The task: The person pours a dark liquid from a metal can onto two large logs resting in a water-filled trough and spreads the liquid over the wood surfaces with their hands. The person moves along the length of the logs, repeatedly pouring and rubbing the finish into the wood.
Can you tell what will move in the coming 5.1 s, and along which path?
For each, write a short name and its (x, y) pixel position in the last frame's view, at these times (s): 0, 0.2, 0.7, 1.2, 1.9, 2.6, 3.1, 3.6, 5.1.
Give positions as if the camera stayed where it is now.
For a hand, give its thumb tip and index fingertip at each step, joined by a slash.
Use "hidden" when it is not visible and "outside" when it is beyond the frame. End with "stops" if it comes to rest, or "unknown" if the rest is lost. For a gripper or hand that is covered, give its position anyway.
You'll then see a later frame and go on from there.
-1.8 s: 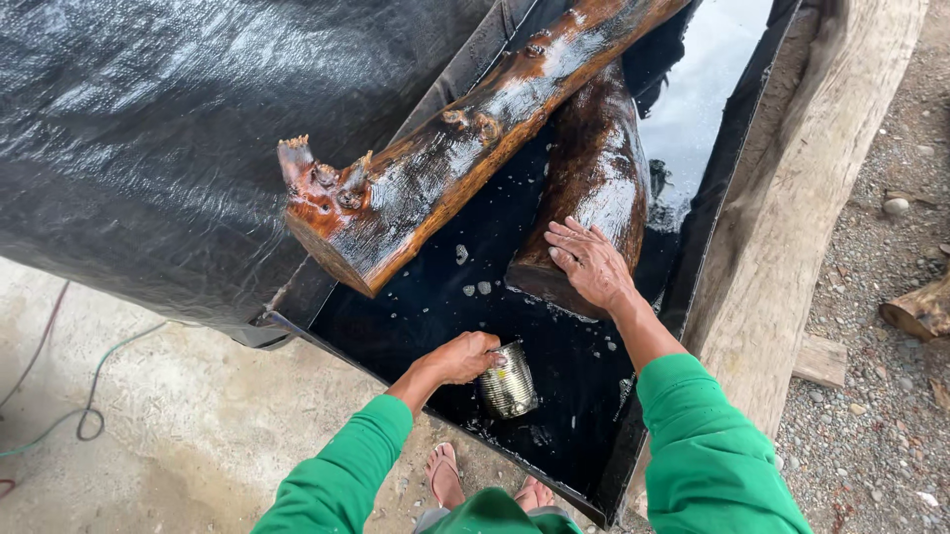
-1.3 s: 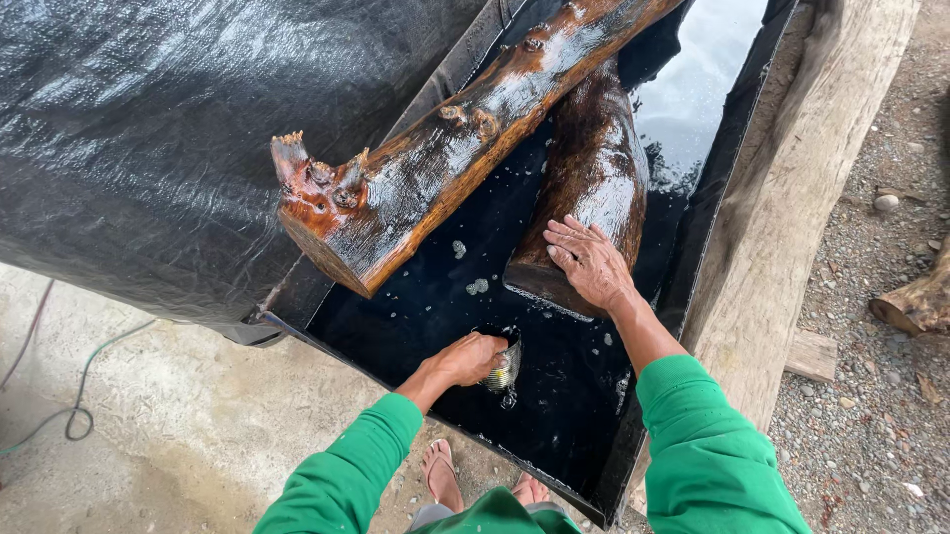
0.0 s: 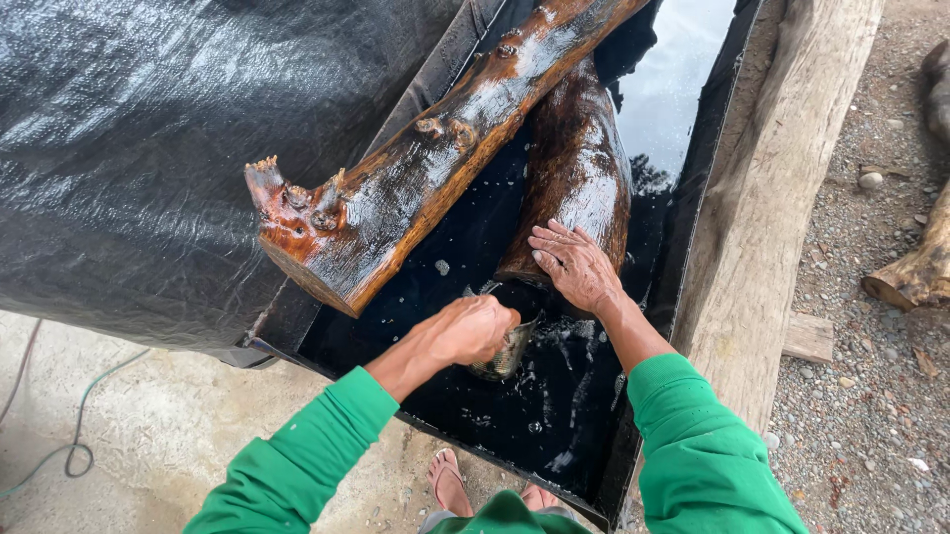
ribbed metal can: (505, 343) (492, 326) (481, 352) (470, 356) (435, 352) (478, 408) (456, 396) (463, 340) (484, 350)
left hand: (491, 338)/(495, 332) (489, 335)/(486, 325) (496, 351)/(487, 336) (504, 341)/(485, 321) (471, 330)/(448, 314) (481, 390)/(463, 385) (471, 385)/(453, 378) (487, 332)/(467, 317) (522, 321)/(493, 306)
right hand: (535, 255)/(531, 240) (532, 259)/(529, 244) (522, 270)/(517, 254) (516, 271)/(510, 256) (514, 270)/(512, 253) (534, 259)/(530, 249) (538, 251)/(525, 246) (533, 246)/(519, 240) (532, 251)/(525, 232)

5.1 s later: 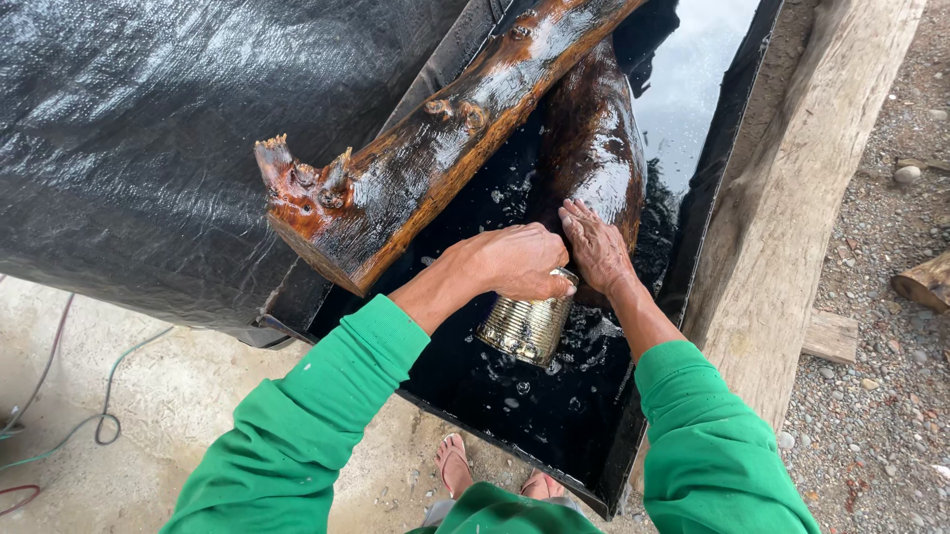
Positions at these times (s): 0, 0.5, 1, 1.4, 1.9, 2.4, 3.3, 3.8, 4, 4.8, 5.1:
ribbed metal can: (527, 317) (501, 369) (501, 378) (496, 380) (524, 318) (530, 309) (541, 300) (524, 342) (519, 380) (514, 375) (522, 338)
left hand: (566, 289)/(536, 275) (515, 347)/(490, 345) (504, 357)/(487, 355) (508, 362)/(493, 359) (552, 308)/(534, 298) (564, 288)/(553, 273) (581, 272)/(566, 259) (549, 317)/(521, 311) (517, 356)/(499, 357) (515, 363)/(502, 363) (538, 330)/(523, 323)
right hand: (570, 226)/(562, 208) (570, 220)/(568, 209) (579, 218)/(576, 210) (581, 219)/(575, 210) (579, 218)/(573, 210) (577, 220)/(569, 215) (575, 244)/(569, 221) (581, 227)/(575, 221) (582, 228)/(576, 220) (588, 224)/(582, 219) (588, 225)/(582, 215)

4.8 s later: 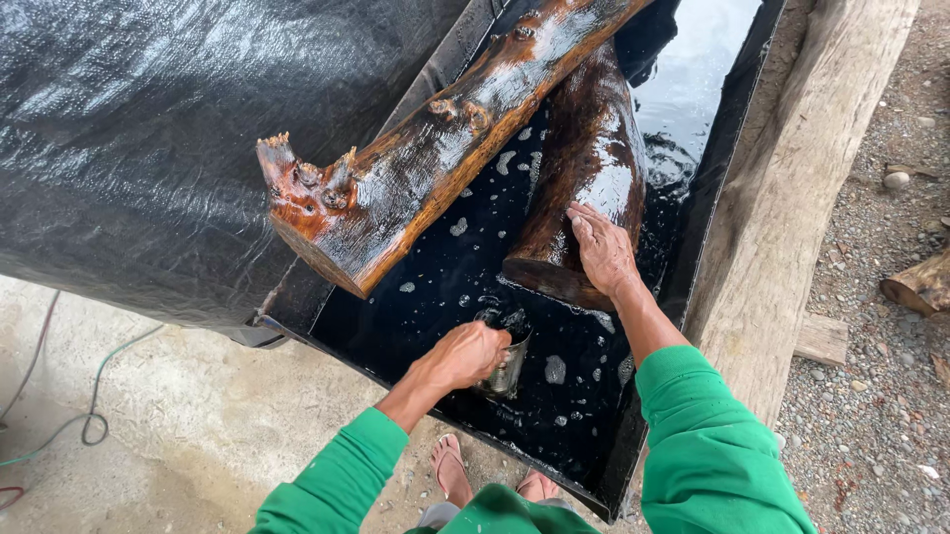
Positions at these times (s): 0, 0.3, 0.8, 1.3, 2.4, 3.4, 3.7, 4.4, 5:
ribbed metal can: (502, 363) (510, 325) (521, 303) (521, 246) (469, 341) (468, 352) (429, 335) (409, 414) (411, 509)
left hand: (503, 352)/(491, 351) (525, 317)/(511, 311) (554, 276)/(538, 268) (559, 211)/(544, 208) (467, 336)/(456, 344) (468, 348)/(455, 347) (433, 346)/(421, 342) (419, 439)/(407, 439) (430, 533)/outside
right hand: (575, 216)/(570, 211) (576, 217)/(570, 208) (574, 221)/(569, 211) (578, 230)/(572, 219) (567, 237)/(577, 211) outside outside (759, 493)/(758, 487) (763, 302)/(758, 297)

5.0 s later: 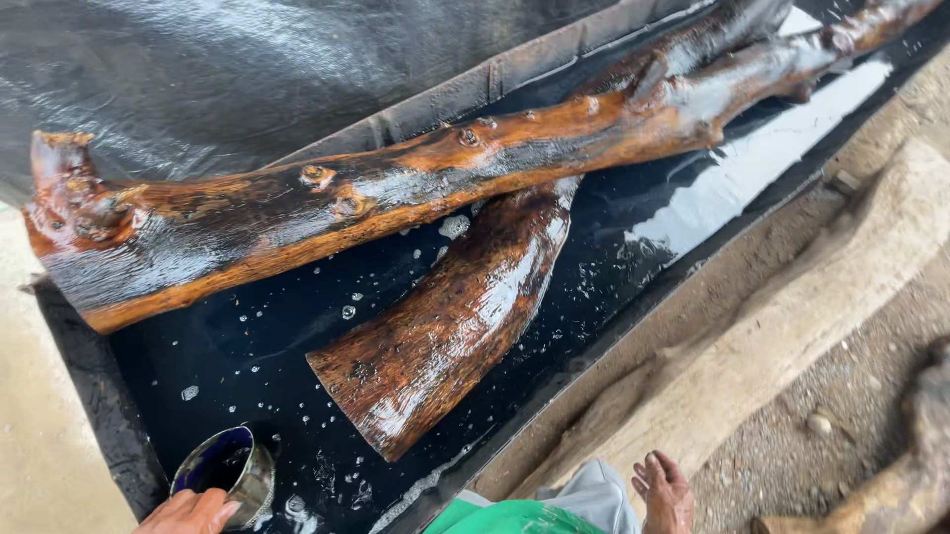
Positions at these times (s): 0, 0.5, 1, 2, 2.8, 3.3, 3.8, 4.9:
ribbed metal can: (227, 475) (85, 468) (496, 287) (532, 293) (505, 261) (508, 241) (517, 235) (569, 224)
left hand: (232, 507)/(215, 504) (94, 480)/(91, 476) (504, 307)/(488, 309) (545, 291)/(530, 288) (523, 269)/(503, 275) (519, 238)/(500, 239) (530, 231)/(509, 231) (581, 207)/(561, 205)
right hand: (652, 446)/(653, 438) (680, 343)/(679, 333) (650, 268)/(648, 248) (606, 225)/(575, 237) (522, 188)/(498, 178) (515, 186)/(495, 171) (513, 183)/(495, 172) (553, 177)/(531, 165)

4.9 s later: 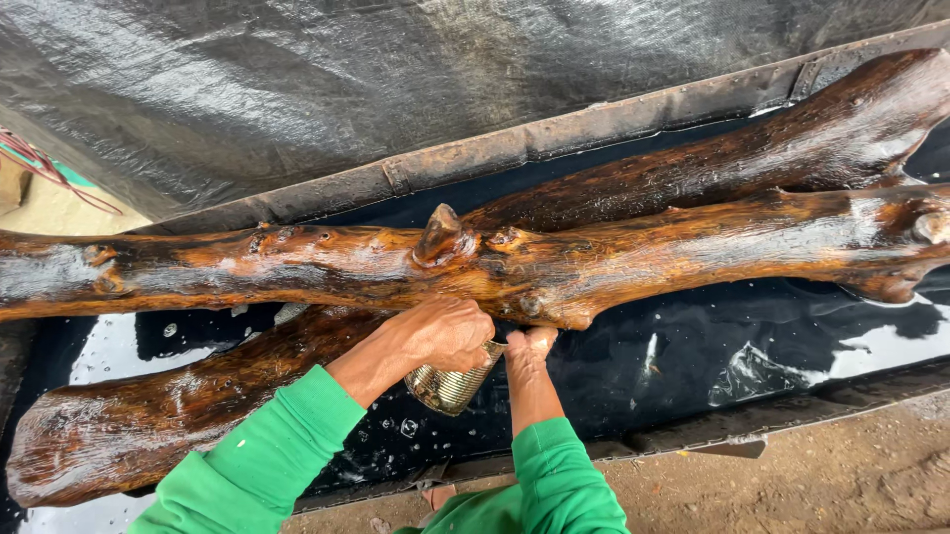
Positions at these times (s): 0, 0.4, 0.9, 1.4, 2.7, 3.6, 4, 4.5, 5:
ribbed metal can: (453, 374) (473, 371) (493, 372) (432, 416) (476, 385) (539, 383) (545, 386) (569, 377) (601, 357)
left hand: (477, 360)/(456, 351) (498, 353)/(479, 344) (525, 350)/(507, 339) (437, 407)/(428, 399) (477, 388)/(462, 382) (556, 370)/(539, 361) (568, 367)/(544, 360) (595, 351)/(567, 344) (627, 326)/(600, 318)
right hand: (560, 298)/(546, 278) (560, 301)/(540, 278) (577, 307)/(560, 283) (591, 314)/(581, 293) (621, 310)/(585, 287) (604, 314)/(590, 300) (596, 302)/(586, 294) (597, 303)/(582, 294) (623, 287)/(601, 270)

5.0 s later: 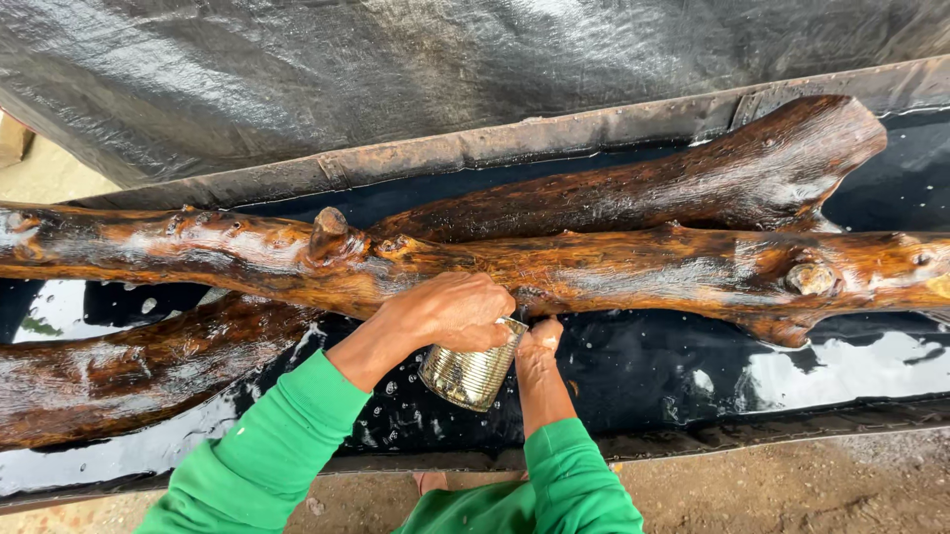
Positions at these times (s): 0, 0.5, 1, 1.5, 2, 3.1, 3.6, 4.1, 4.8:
ribbed metal can: (472, 362) (462, 364) (439, 397) (401, 411) (395, 386) (428, 398) (500, 377) (527, 360) (560, 359)
left hand: (498, 335)/(480, 325) (494, 329)/(471, 320) (441, 401)/(423, 389) (406, 402)/(407, 403) (428, 390)/(425, 397) (421, 424)/(408, 418) (490, 393)/(471, 380) (521, 370)/(504, 359) (563, 366)/(543, 352)
right hand: (551, 296)/(534, 277) (557, 294)/(545, 274) (564, 300)/(561, 300) (592, 304)/(581, 293) (615, 316)/(590, 297) (590, 307)/(579, 290) (585, 297)/(569, 279) (576, 296)/(558, 275) (618, 303)/(610, 290)

